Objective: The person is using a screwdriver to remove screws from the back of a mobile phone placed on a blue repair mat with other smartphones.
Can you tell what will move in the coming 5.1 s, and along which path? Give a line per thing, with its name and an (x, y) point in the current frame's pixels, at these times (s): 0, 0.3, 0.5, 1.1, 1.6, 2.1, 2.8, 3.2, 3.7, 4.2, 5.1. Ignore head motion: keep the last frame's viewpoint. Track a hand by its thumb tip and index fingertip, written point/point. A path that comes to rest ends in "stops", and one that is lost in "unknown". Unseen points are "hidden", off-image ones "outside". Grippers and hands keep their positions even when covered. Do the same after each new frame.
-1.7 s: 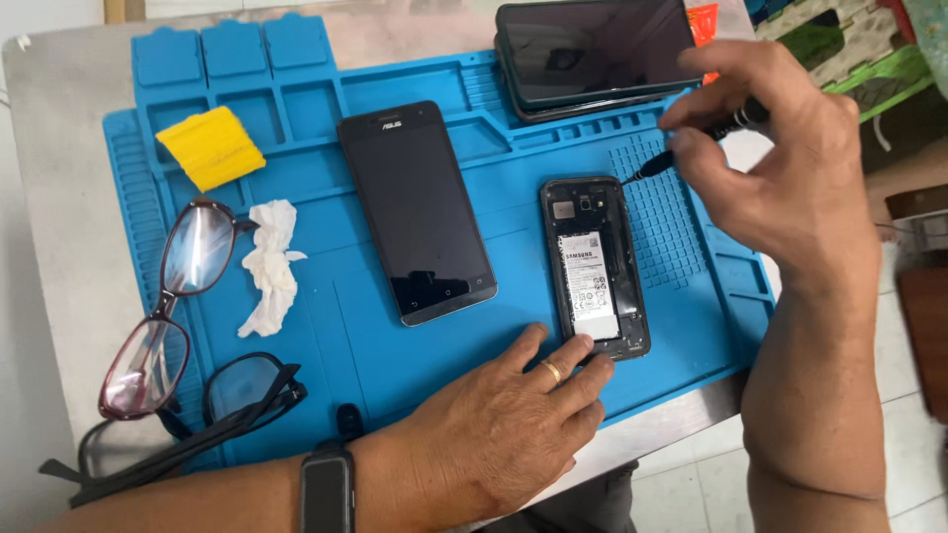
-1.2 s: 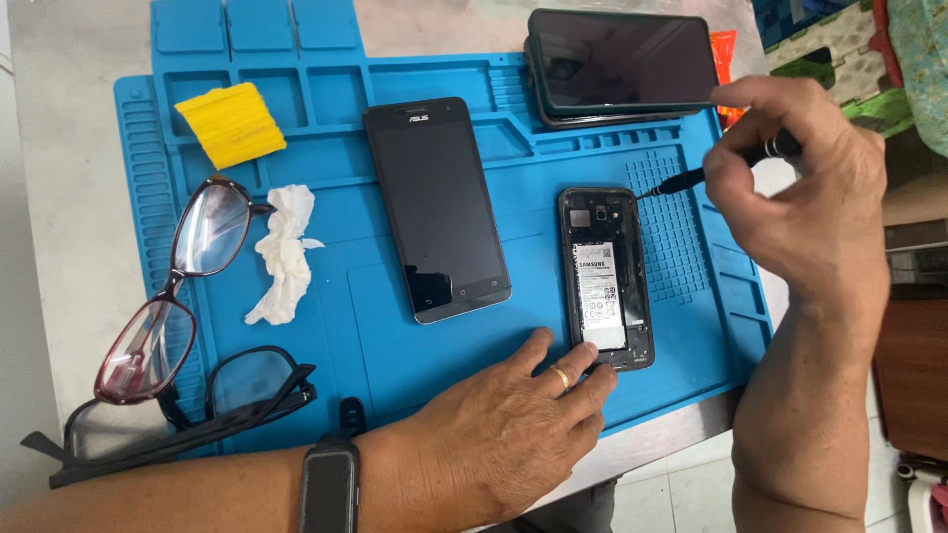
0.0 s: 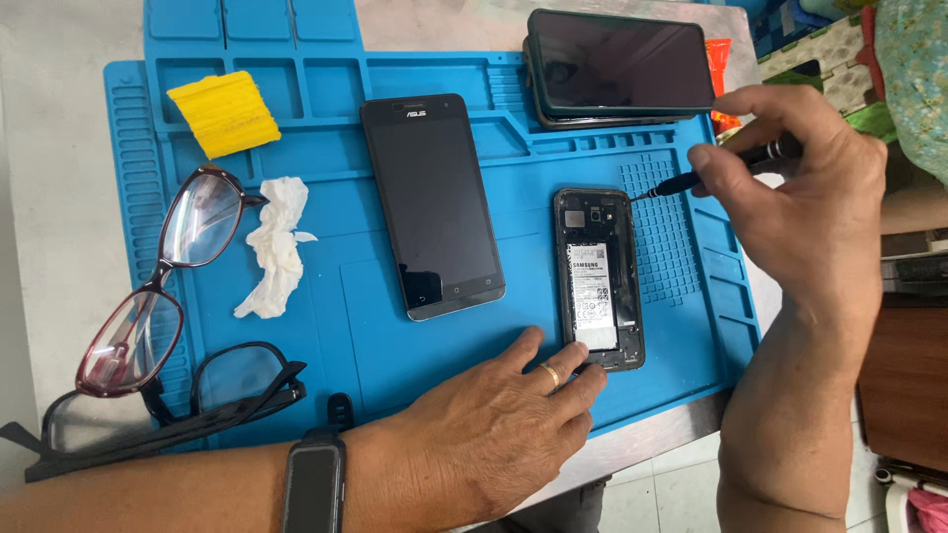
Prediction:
black precision screwdriver: (711, 172) (708, 179) (694, 178) (685, 182) (659, 162) (668, 154) (675, 171) stops
left hand: (569, 464)/(590, 415) (570, 465)/(588, 418) (568, 460)/(586, 415) (566, 463)/(585, 414) (568, 469)/(589, 419) (566, 468)/(581, 418) (559, 476)/(583, 420) stops
right hand: (702, 147)/(719, 101) (705, 131)/(718, 127) (690, 136)/(705, 127) (676, 153)/(685, 125) (636, 147)/(644, 95) (648, 132)/(656, 108) (646, 156)/(656, 130) (659, 128)/(663, 120) (657, 150)/(654, 108) (658, 169)/(648, 116) (655, 161)/(653, 108)

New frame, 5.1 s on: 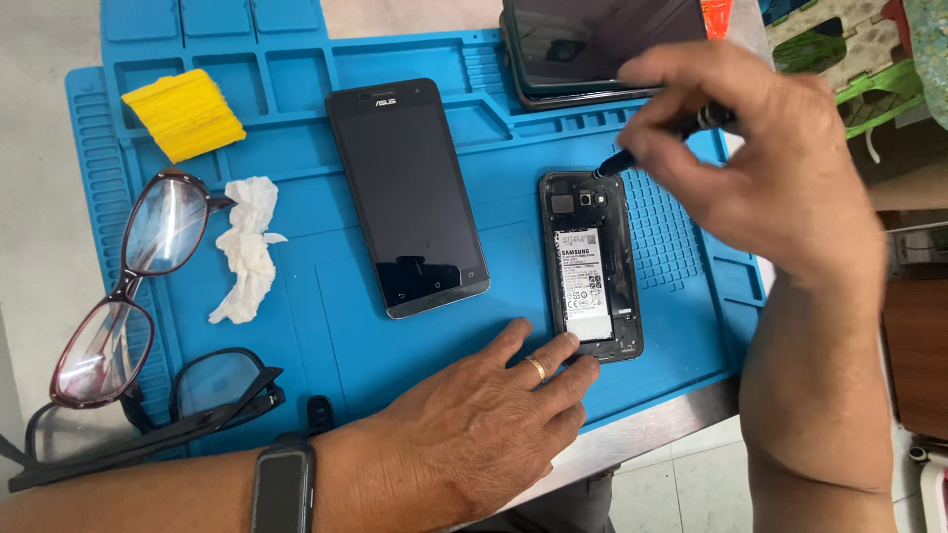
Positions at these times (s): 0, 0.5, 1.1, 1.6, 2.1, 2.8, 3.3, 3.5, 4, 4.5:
black precision screwdriver: (661, 141) (661, 146) (663, 138) (648, 172) (637, 175) (636, 182) (634, 181) (634, 181) (628, 191) (626, 184)
left hand: (554, 470)/(581, 411) (555, 471)/(584, 410) (554, 469)/(577, 409) (556, 458)/(580, 411) (560, 447)/(575, 407) stops
right hand: (639, 133)/(631, 75) (633, 130)/(637, 86) (631, 121)/(649, 75) (633, 134)/(641, 131) (622, 142)/(628, 139) (620, 160)/(620, 141) (620, 156)/(622, 145) (623, 156)/(619, 146) (613, 171)/(610, 158) (621, 182)/(588, 152)

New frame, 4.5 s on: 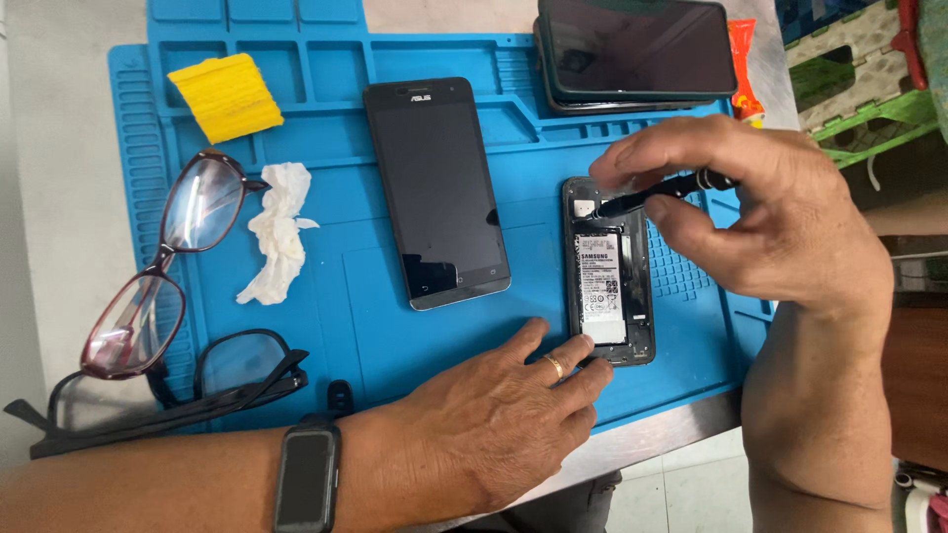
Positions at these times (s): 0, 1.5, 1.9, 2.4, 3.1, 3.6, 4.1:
left hand: (572, 450)/(583, 410) (552, 472)/(574, 414) stops
right hand: (651, 191)/(622, 160) (644, 181)/(624, 134) (642, 190)/(616, 153) (620, 188)/(619, 131) (617, 172)/(624, 135) (640, 197)/(608, 160) (614, 168)/(628, 131)

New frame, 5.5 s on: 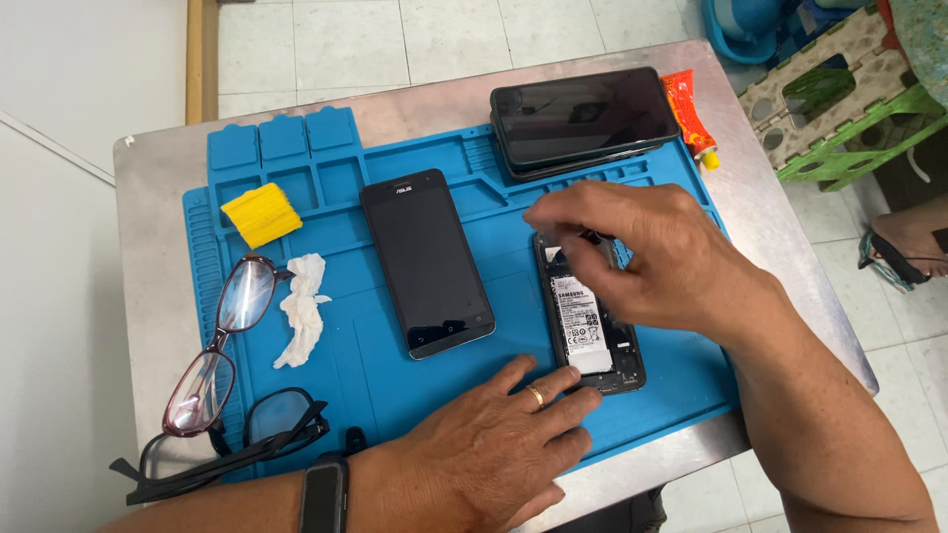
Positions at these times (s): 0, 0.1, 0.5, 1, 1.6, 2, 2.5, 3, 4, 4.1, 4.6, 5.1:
black precision screwdriver: (575, 249) (576, 244) (592, 223) (595, 232) (582, 241) (582, 234) (590, 234) (590, 231) (591, 218) (591, 219) (602, 208) (595, 214)
left hand: (559, 502)/(578, 445) (559, 501)/(577, 445) (559, 503)/(578, 446) (557, 502)/(579, 446) (557, 503)/(579, 446) (558, 501)/(577, 447) (558, 501)/(577, 447) (556, 504)/(577, 444) (562, 498)/(572, 440) (563, 498)/(573, 440) (559, 480)/(578, 444) (560, 462)/(576, 446)
right hand: (577, 232)/(534, 217) (560, 227)/(542, 207) (563, 201)/(567, 166) (573, 208)/(570, 193) (570, 229)/(547, 205) (559, 230)/(556, 195) (561, 223)/(566, 197) (565, 212)/(566, 183) (568, 199)/(567, 164) (568, 198)/(567, 163) (573, 187)/(573, 154) (578, 181)/(577, 148)

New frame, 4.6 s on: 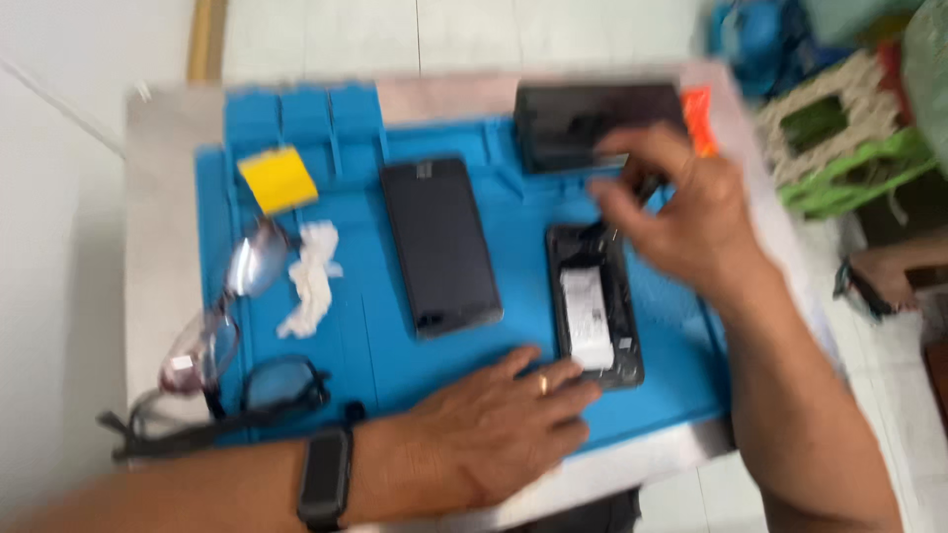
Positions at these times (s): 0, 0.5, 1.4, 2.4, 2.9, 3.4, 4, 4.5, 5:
black precision screwdriver: (624, 207) (615, 213) (609, 234) (601, 233) (596, 231) (660, 289) (733, 356) (725, 348) (682, 341)
left hand: (555, 471)/(575, 438) (558, 454)/(573, 440) (549, 447)/(566, 439) (560, 447)/(572, 434) (547, 422)/(563, 428) (554, 485)/(564, 424) (531, 432)/(578, 390) (530, 427)/(582, 397) (527, 434)/(571, 410)
right hand: (597, 183)/(601, 151) (601, 178)/(605, 145) (604, 228)/(585, 182) (595, 230)/(579, 175) (576, 212)/(566, 171) unknown

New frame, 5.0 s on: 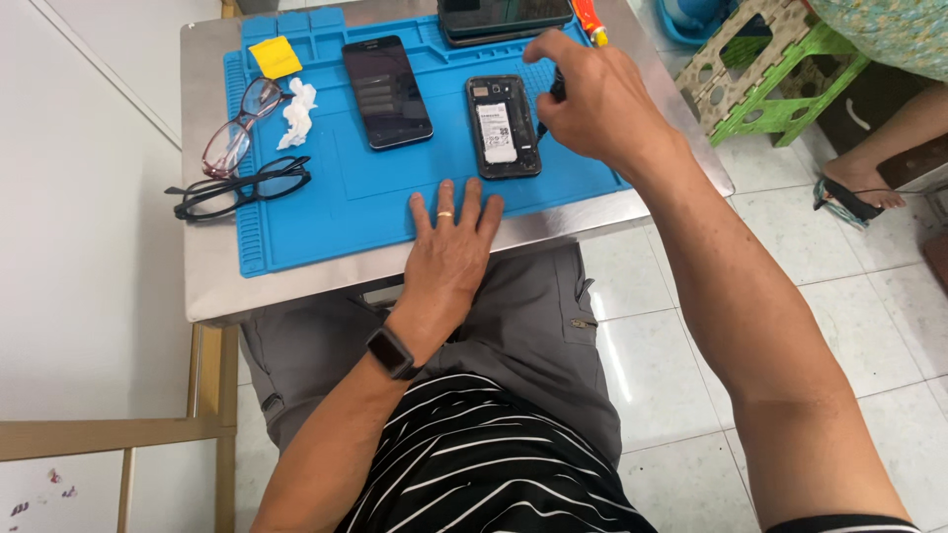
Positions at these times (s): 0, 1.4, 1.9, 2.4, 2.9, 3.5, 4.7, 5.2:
right hand: (553, 93)/(532, 55) (523, 91)/(494, 56) (543, 88)/(537, 65) (557, 86)/(523, 59) (546, 69)/(552, 59) (565, 91)/(544, 60) (555, 79)/(546, 66) (551, 90)/(533, 52)

